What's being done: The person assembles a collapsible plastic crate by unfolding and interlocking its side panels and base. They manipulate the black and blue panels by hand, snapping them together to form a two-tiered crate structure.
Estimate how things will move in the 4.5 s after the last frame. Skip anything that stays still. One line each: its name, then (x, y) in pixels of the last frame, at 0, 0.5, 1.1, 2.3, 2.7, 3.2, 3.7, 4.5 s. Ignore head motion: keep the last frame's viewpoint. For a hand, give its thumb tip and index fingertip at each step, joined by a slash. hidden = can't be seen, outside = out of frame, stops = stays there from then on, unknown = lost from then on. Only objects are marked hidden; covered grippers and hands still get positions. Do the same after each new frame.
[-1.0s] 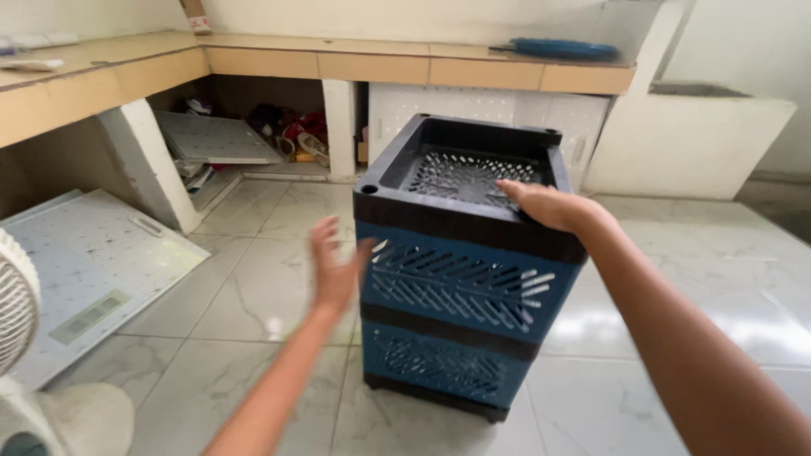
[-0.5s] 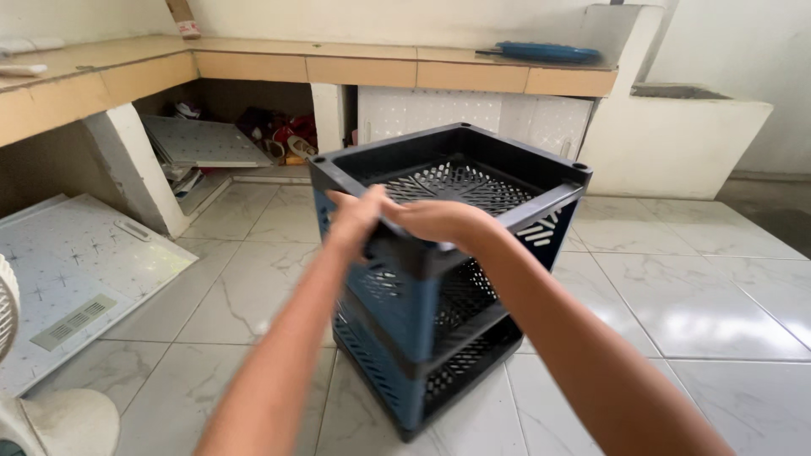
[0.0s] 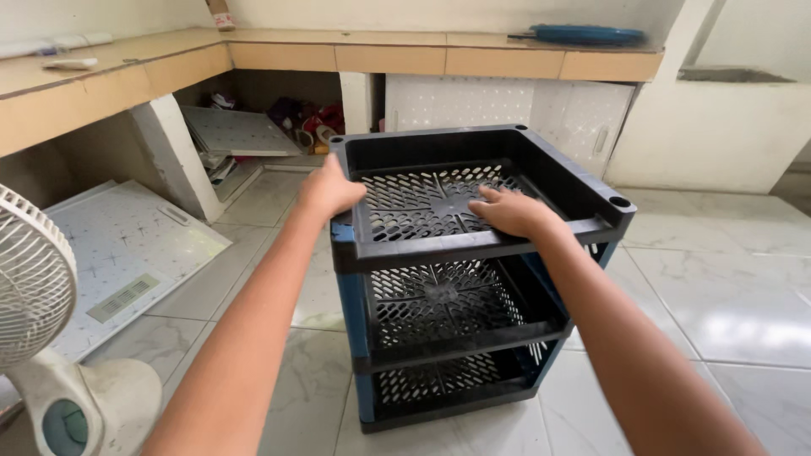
black and blue plastic tiered crate: (463, 272) (448, 278) (449, 271) (463, 299) (463, 299) (463, 299) (455, 278) (457, 271)
left hand: (363, 186)/(340, 163) (400, 217)/(354, 213) (456, 223)/(421, 245) (489, 114)/(463, 41) (397, 236)/(366, 184) (385, 254)/(336, 150) (346, 307)/(306, 255) (325, 303)/(271, 276)
right hand: (464, 212)/(477, 193) (499, 155)/(510, 128) (543, 129)/(554, 75) (539, 78)/(586, 9) (485, 218)/(485, 193) (408, 199)/(414, 160) (489, 182)/(497, 139) (421, 343)/(413, 319)

